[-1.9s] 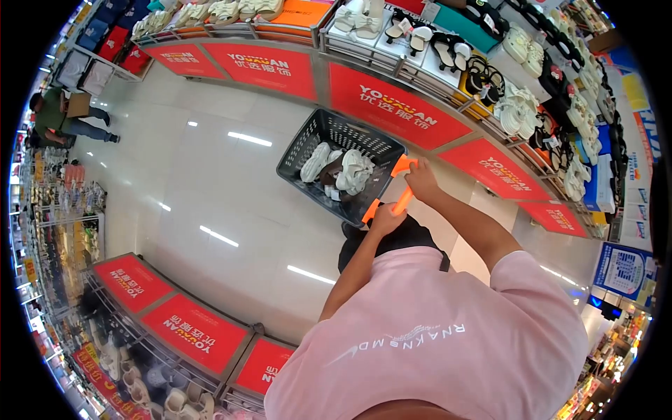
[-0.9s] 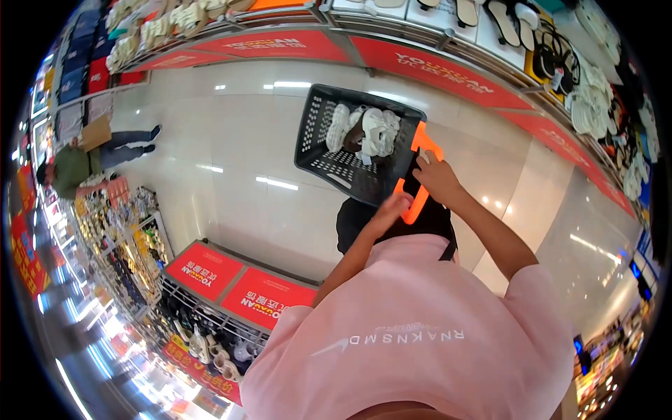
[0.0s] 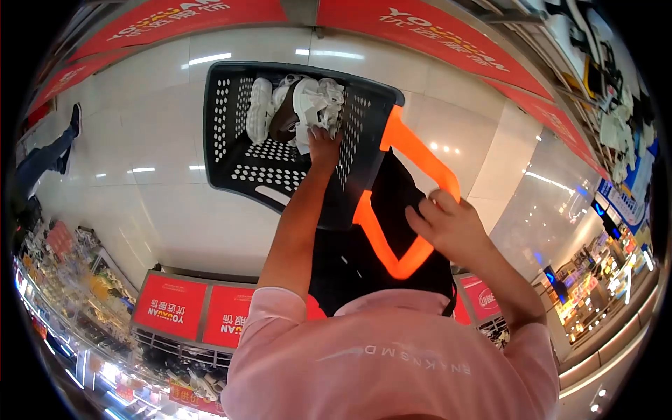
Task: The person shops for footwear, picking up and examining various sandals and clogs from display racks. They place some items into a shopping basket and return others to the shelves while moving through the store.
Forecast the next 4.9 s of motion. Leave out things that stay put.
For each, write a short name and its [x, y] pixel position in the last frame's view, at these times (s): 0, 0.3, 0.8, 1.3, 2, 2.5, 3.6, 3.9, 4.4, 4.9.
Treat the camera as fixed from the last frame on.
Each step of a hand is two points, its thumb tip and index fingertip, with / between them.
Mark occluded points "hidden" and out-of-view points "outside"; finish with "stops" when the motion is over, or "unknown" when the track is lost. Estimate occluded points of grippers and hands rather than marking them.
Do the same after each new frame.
black wheeled shopping basket with orange handle: [299, 143] [301, 136] [290, 133] [273, 152] stops
pair of white sandals with bows: [318, 110] [317, 107] [274, 199] outside outside outside [480, 392] [471, 411] outside outside
left hand: [335, 147]/[337, 132] [333, 140]/[329, 137] [303, 249]/[292, 255] outside outside outside outside outside unknown
right hand: [429, 225]/[418, 212] [428, 224]/[412, 214] [422, 281]/[396, 239] outside outside outside [565, 349]/[527, 375] [531, 377]/[501, 374] [526, 411]/[543, 385] outside/[553, 396]

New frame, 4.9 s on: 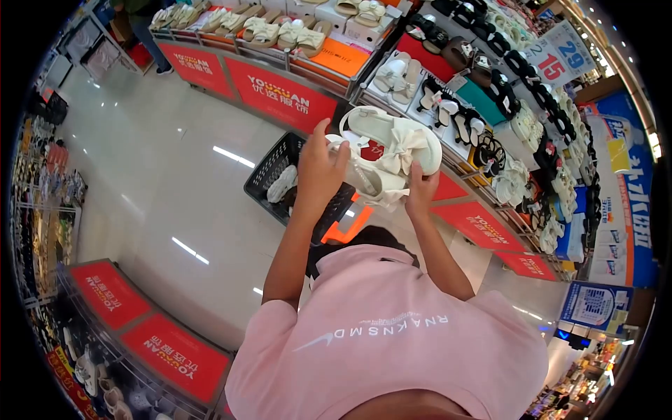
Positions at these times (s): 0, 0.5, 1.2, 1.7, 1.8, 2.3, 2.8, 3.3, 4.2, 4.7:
black wheeled shopping basket with orange handle: [292, 186] [292, 186] [292, 186] [292, 186] [292, 186] [292, 186] [292, 186] [299, 189] [296, 190] [274, 202]
pair of white sandals with bows: [385, 153] [360, 141] [351, 83] [358, 67] [358, 66] [356, 61] [351, 53] stops
left hand: [347, 147]/[329, 123] [332, 136]/[329, 129] [350, 59]/[343, 62] [372, 52]/[370, 49] [367, 49]/[366, 46] [365, 45]/[365, 41] [315, 121]/[310, 118] [356, 201]/[347, 205] [339, 217]/[339, 222] [323, 187]/[328, 192]
right hand: [415, 160]/[423, 153] [384, 146]/[393, 140] [370, 103]/[364, 106] [353, 91]/[347, 90] [352, 85]/[346, 84] [361, 71]/[354, 74] [373, 98]/[366, 100] [377, 135]/[371, 136] [350, 192]/[353, 187] [302, 159]/[305, 156]

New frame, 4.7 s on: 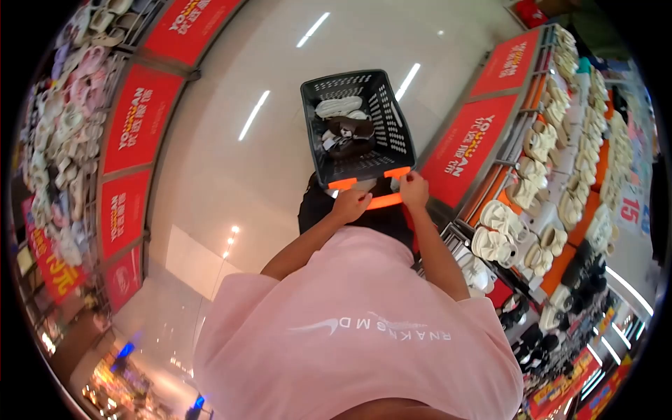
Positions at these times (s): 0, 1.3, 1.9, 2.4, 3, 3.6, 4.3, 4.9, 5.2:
black wheeled shopping basket with orange handle: [355, 128] [284, 137] [260, 167] [256, 176] [261, 219] [267, 259] [258, 278] [255, 300] [258, 308]
pair of brown slides with cartoon dog faces: [349, 136] [296, 136] [265, 145] [267, 181] [260, 224] [248, 253] [253, 290] [246, 309] [242, 310]
left hand: [369, 196]/[363, 200] [349, 126]/[342, 123] [294, 119]/[294, 126] [249, 129]/[254, 132] [222, 198]/[228, 201] [225, 255]/[232, 260] [237, 302]/[241, 300] [235, 334]/[240, 333] [232, 342]/[233, 343]
right hand: [404, 174]/[406, 176] [309, 81]/[315, 80] [234, 101]/[239, 99] [204, 143]/[206, 137] [198, 214]/[199, 205] [214, 264]/[212, 255] [224, 304]/[221, 291] [223, 330]/[223, 320] [221, 331]/[222, 323]

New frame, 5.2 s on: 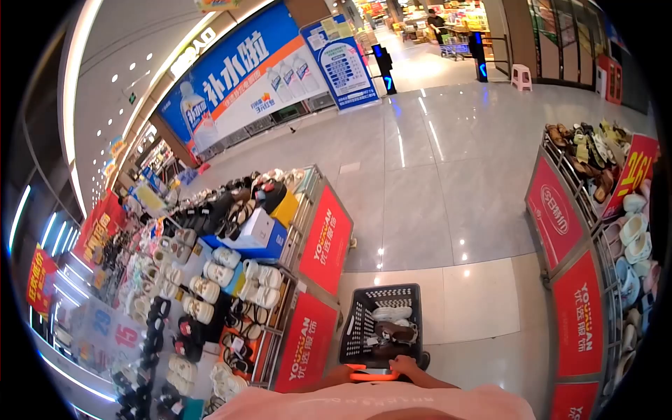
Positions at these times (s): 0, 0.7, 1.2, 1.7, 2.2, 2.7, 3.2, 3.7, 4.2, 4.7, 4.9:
black wheeled shopping basket with orange handle: [383, 325] [391, 279] [381, 240] [372, 205] [378, 175] [366, 160] [351, 151] [342, 142] [324, 142] [306, 143] [300, 143]
pair of brown slides with cartoon dog faces: [393, 339] [398, 290] [378, 251] [368, 215] [379, 180] [364, 165] [350, 156] [348, 143] [328, 143] [310, 145] [305, 143]
left hand: [361, 383]/[364, 368] [363, 326]/[360, 316] [372, 284]/[373, 284] [379, 233]/[380, 231] [383, 200]/[382, 201] [375, 173]/[375, 175] [366, 156]/[366, 158] [359, 148]/[358, 152] [342, 140]/[342, 143] [322, 137]/[322, 139] [317, 138]/[315, 141]
right hand: [389, 362]/[395, 364] [373, 329]/[379, 324] [385, 282]/[389, 280] [395, 234]/[401, 233] [395, 195]/[398, 196] [387, 171]/[390, 172] [375, 155]/[378, 155] [365, 143]/[366, 145] [347, 138]/[348, 140] [329, 136]/[330, 138] [320, 136]/[321, 138]

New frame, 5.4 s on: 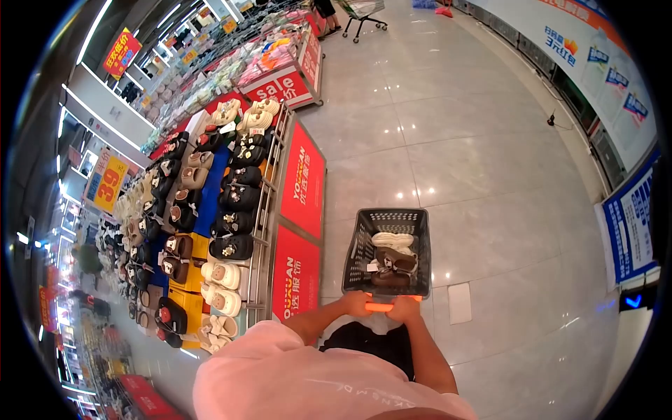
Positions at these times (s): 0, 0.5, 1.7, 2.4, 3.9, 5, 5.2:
black wheeled shopping basket with orange handle: [388, 253] [375, 194] [362, 111] [344, 98] [355, 116] stops
pair of brown slides with cartoon dog faces: [392, 268] [375, 209] [364, 118] [343, 106] [362, 140] [339, 96] [344, 94]
left hand: [370, 313]/[369, 307] [374, 249]/[373, 244] [378, 139]/[375, 143] [364, 115]/[363, 115] [366, 147]/[363, 150] [343, 103]/[336, 97] [346, 98]/[342, 101]
right hand: [390, 313]/[393, 308] [392, 248]/[397, 246] [387, 134]/[392, 135] [372, 108]/[376, 114] [370, 131]/[372, 131] [349, 91]/[351, 90] [353, 91]/[353, 89]

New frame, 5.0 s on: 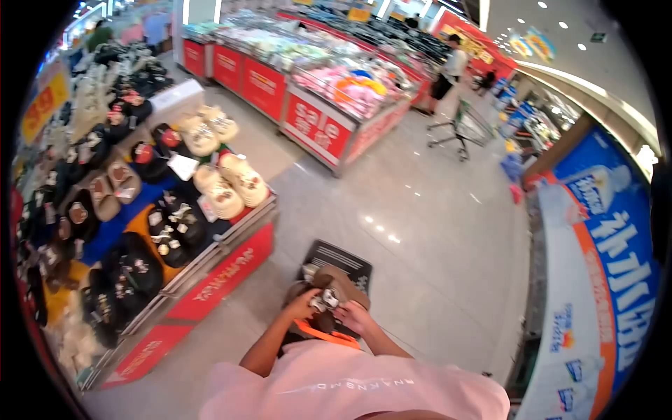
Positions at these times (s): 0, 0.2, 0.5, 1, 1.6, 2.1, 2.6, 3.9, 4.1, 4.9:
black wheeled shopping basket with orange handle: [334, 281] [334, 281] [334, 281] [343, 261] [339, 216] [326, 172] [312, 141] [255, 57] stops
pair of brown slides with cartoon dog faces: [327, 293] [334, 298] [339, 291] [328, 258] [332, 208] [314, 143] [279, 80] [181, 85] [176, 84] [180, 89]
left hand: [320, 310]/[323, 289] [327, 311]/[324, 297] [334, 300]/[329, 290] [331, 264]/[324, 265] [333, 214]/[328, 215] [310, 150]/[308, 150] [273, 85]/[274, 88] [179, 77]/[180, 82] [174, 76]/[176, 78] [171, 98]/[163, 108]
right hand: [341, 305]/[345, 303] [345, 306]/[348, 305] [352, 297]/[350, 297] [366, 303]/[365, 309] [373, 242]/[372, 248] [362, 191]/[359, 197] [344, 152]/[345, 157] [188, 66]/[187, 72] stops

